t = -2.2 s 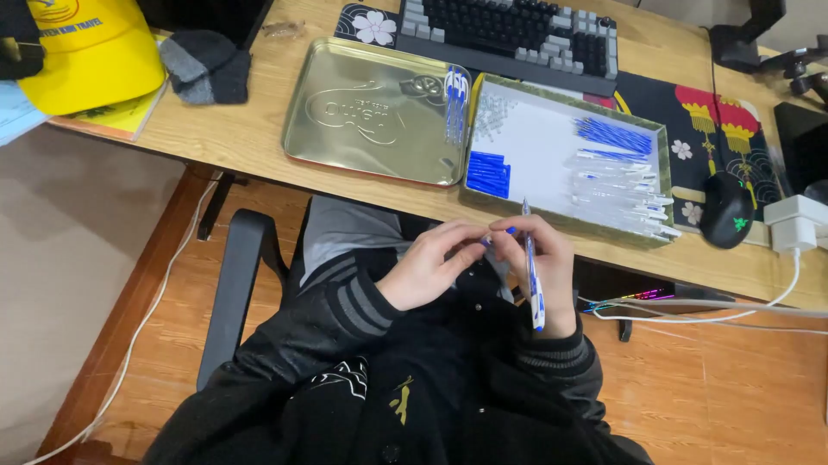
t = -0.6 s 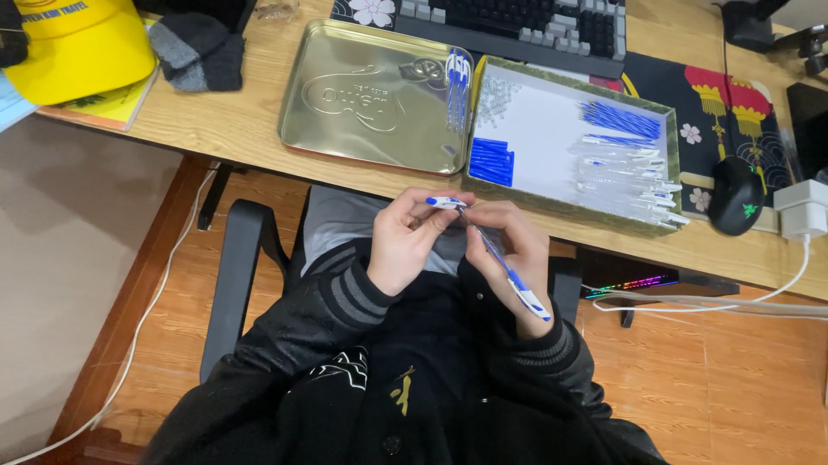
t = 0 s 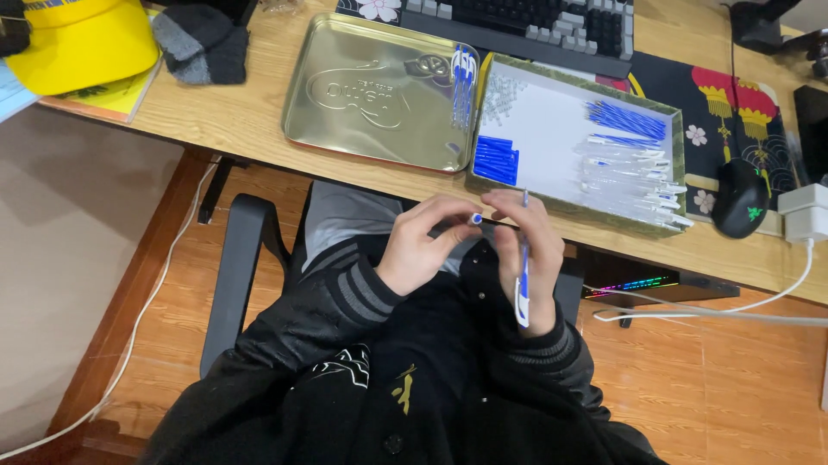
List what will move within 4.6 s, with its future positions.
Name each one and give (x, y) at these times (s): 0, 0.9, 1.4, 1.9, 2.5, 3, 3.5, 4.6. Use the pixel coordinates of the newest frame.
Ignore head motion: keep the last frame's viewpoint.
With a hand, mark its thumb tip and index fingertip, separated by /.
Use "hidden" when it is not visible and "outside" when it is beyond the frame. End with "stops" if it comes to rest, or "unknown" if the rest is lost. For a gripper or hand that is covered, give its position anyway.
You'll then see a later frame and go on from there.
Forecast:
blue and white pen: (524, 258) (541, 269) (519, 259) (526, 259) (541, 267) (585, 247) (508, 202) (513, 221)
blue and white pen: (475, 220) (468, 206) (465, 206) (466, 207) (496, 230) (493, 224) (471, 202) (494, 163)
small blue pen plunger: hidden hidden hidden hidden (514, 226) (561, 204) hidden hidden
left hand: (478, 223)/(481, 205) (465, 205)/(464, 184) (466, 209)/(465, 193) (470, 213)/(468, 201) (491, 238)/(492, 218) (486, 233)/(491, 220) (469, 213)/(472, 197) (456, 198)/(467, 203)
right hand: (502, 223)/(489, 200) (526, 222)/(513, 190) (478, 221)/(479, 211) (485, 221)/(481, 211) (514, 223)/(502, 217) (569, 204)/(559, 196) (487, 171)/(486, 168) (481, 175)/(482, 168)

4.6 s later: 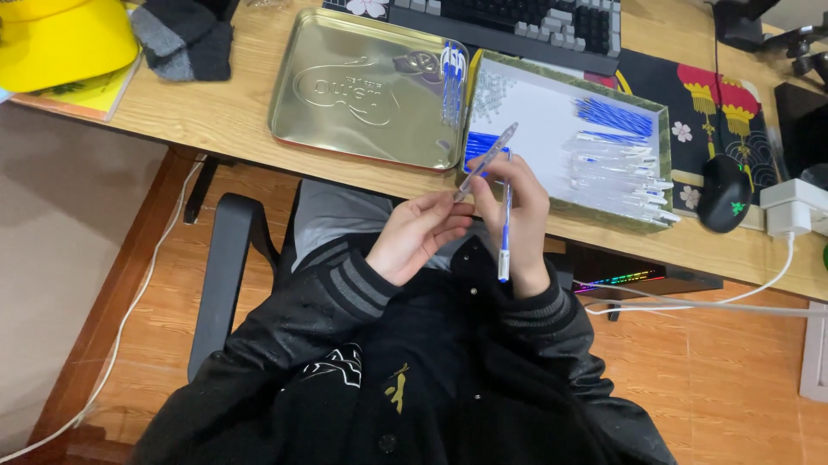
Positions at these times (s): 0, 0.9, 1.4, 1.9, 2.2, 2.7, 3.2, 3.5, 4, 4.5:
blue and white pen: (506, 220) (686, 195) (708, 217) (584, 127) (518, 96) (508, 201) (626, 128) (629, 126) (542, 215) (521, 223)
blue and white pen: (486, 161) (634, 173) hidden hidden hidden hidden hidden hidden hidden hidden
thin blue ink refill: hidden (479, 174) (484, 181) (479, 172) (465, 162) (452, 178) (606, 107) hidden hidden hidden
left hand: (449, 197)/(460, 201) (452, 199)/(462, 201) (457, 204)/(466, 206) (449, 196)/(457, 201) (441, 189)/(452, 195) (438, 188)/(453, 205) (447, 189)/(468, 198) (450, 190)/(468, 200) (443, 126)/(450, 114) (444, 133)/(450, 119)
right hand: (474, 174)/(475, 166) (653, 179)/(656, 175) (685, 151)/(660, 144) (527, 85)/(528, 100) (494, 92)/(496, 102) (458, 182)/(435, 173) (629, 111)/(622, 108) (620, 103)/(616, 98) (509, 179)/(497, 167) (486, 190)/(474, 181)

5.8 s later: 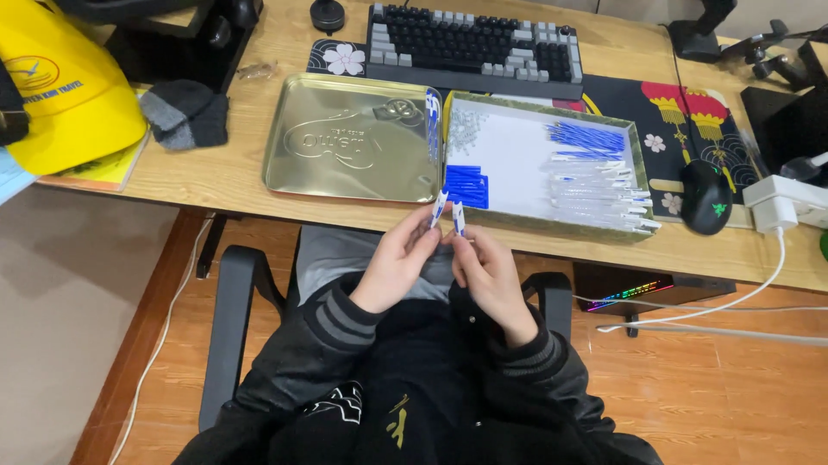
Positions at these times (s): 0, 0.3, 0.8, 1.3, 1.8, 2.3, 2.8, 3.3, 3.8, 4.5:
blue and white pen: (459, 230) (437, 242) (430, 255) (425, 242) (436, 225) (428, 227) (427, 239) (448, 240) (443, 240) (455, 229)
blue and white pen: (433, 220) (431, 227) (494, 236) (525, 260) (527, 258) (488, 270) (494, 273) (514, 240) (481, 219) (473, 252)
small blue pen plunger: hidden hidden hidden hidden hidden hidden (428, 236) (485, 203) hidden hidden
left hand: (440, 227)/(450, 199) (438, 226)/(451, 209) (439, 228)/(461, 228) (419, 224)/(439, 207) (410, 219)/(412, 200) (418, 230)/(417, 209) (439, 244)/(431, 225) (450, 245)/(454, 232) (445, 246)/(451, 231) (422, 219)/(433, 218)
right hand: (460, 237)/(444, 240) (434, 254)/(434, 249) (530, 229)/(513, 215) (543, 251)/(513, 280) (515, 245)/(502, 238) (447, 239)/(444, 232) (475, 250)/(451, 226) (476, 205)/(477, 198) (453, 204)/(455, 199) (433, 233)/(433, 217)

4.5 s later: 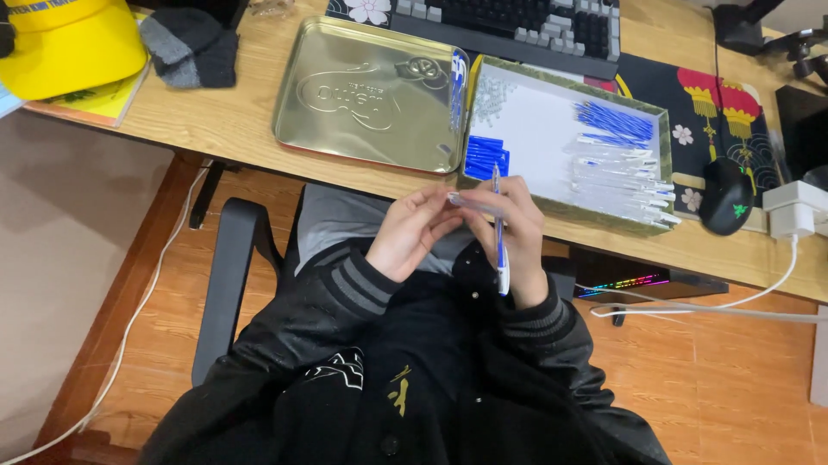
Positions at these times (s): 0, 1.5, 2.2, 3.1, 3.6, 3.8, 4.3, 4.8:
blue and white pen: (499, 230) (657, 175) (523, 105) (593, 130) (600, 100) (489, 103) (439, 118) (428, 119)
blue and white pen: hidden hidden hidden hidden hidden (454, 91) (453, 84) (403, 86)
thin blue ink refill: hidden (479, 176) (473, 169) (583, 109) hidden hidden hidden hidden
left hand: (443, 191)/(454, 190) (449, 199)/(457, 203) (443, 195)/(452, 198) (436, 186)/(459, 188) (437, 186)/(454, 192) (436, 187)/(453, 196) (431, 186)/(444, 194) (397, 165)/(415, 170)
right hand: (458, 206)/(462, 189) (626, 127)/(615, 123) (489, 98)/(493, 108) (597, 114)/(590, 117) (612, 91)/(579, 82) (500, 87)/(479, 92) (462, 92)/(459, 103) (435, 116)/(418, 124)

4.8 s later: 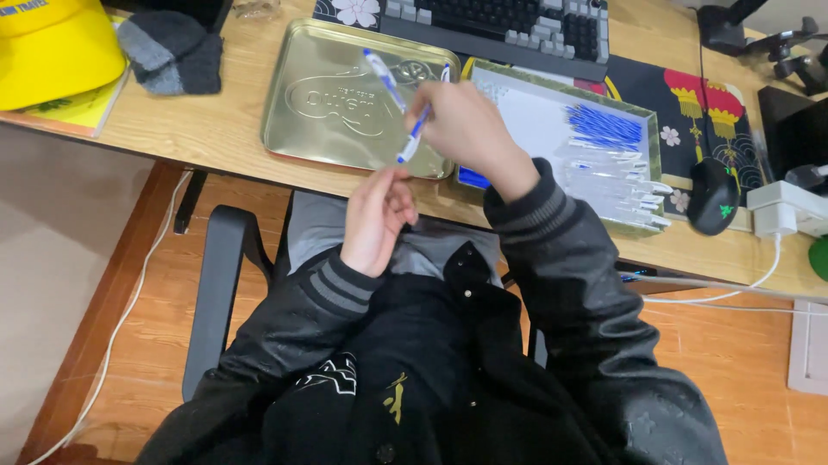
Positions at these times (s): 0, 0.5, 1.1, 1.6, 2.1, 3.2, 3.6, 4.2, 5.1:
blue and white pen: (420, 123) (468, 234) (509, 246) (480, 252) (484, 257) (496, 214) (491, 213) (504, 235) (538, 191)
blue and white pen: (395, 90) (414, 191) (415, 194) (411, 201) (445, 218) (469, 224) (460, 216) (454, 238) (514, 137)
left hand: (391, 171)/(409, 175) (406, 183)/(421, 161) (407, 195)/(406, 165) (416, 204)/(414, 174) (449, 219)/(449, 201) (467, 235)/(473, 216) (460, 230)/(466, 203) (416, 189)/(428, 179) (439, 206)/(453, 207)
right hand: (428, 120)/(410, 128) (434, 224)/(435, 218) (461, 214)/(453, 192) (430, 214)/(426, 204) (456, 225)/(446, 196) (468, 183)/(471, 178) (467, 185)/(467, 174) (474, 202)/(460, 186) (499, 146)/(500, 145)

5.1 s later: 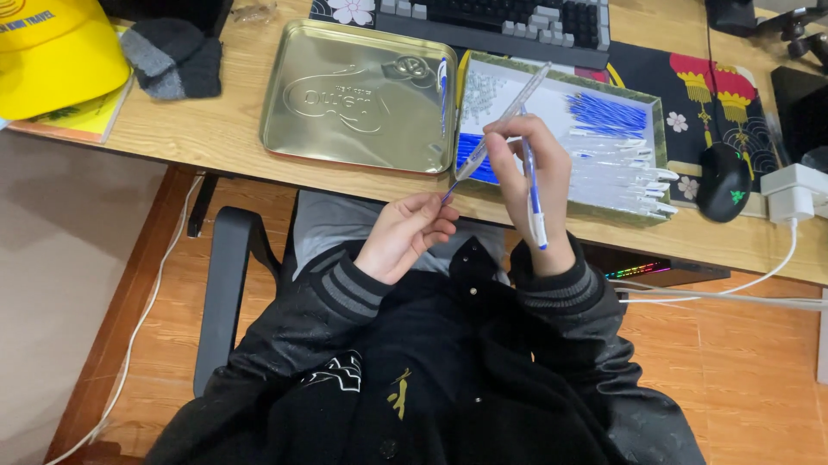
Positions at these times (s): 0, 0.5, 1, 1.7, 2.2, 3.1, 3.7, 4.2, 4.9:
blue and white pen: (530, 178) (616, 146) (545, 87) (514, 82) (457, 183) (651, 148) (644, 143) (533, 203) (466, 204)
blue and white pen: (502, 123) (622, 73) hidden hidden hidden hidden hidden hidden hidden
thin blue ink refill: (455, 183) (464, 162) (456, 158) (444, 149) (411, 139) hidden hidden hidden hidden
left hand: (436, 198)/(450, 199) (436, 197)/(449, 201) (433, 193)/(444, 200) (430, 185)/(439, 196) (418, 180)/(429, 174) (420, 181)/(440, 177) (423, 182)/(441, 183) (466, 217)/(486, 200) (467, 218)/(477, 199)
right hand: (489, 133)/(490, 133) (582, 85)/(574, 83) (499, 88)/(502, 104) (510, 93)/(500, 107) (424, 157)/(419, 157) (630, 150)/(626, 148) (644, 138)/(621, 141) (525, 198)/(516, 179) (707, 148)/(739, 132)

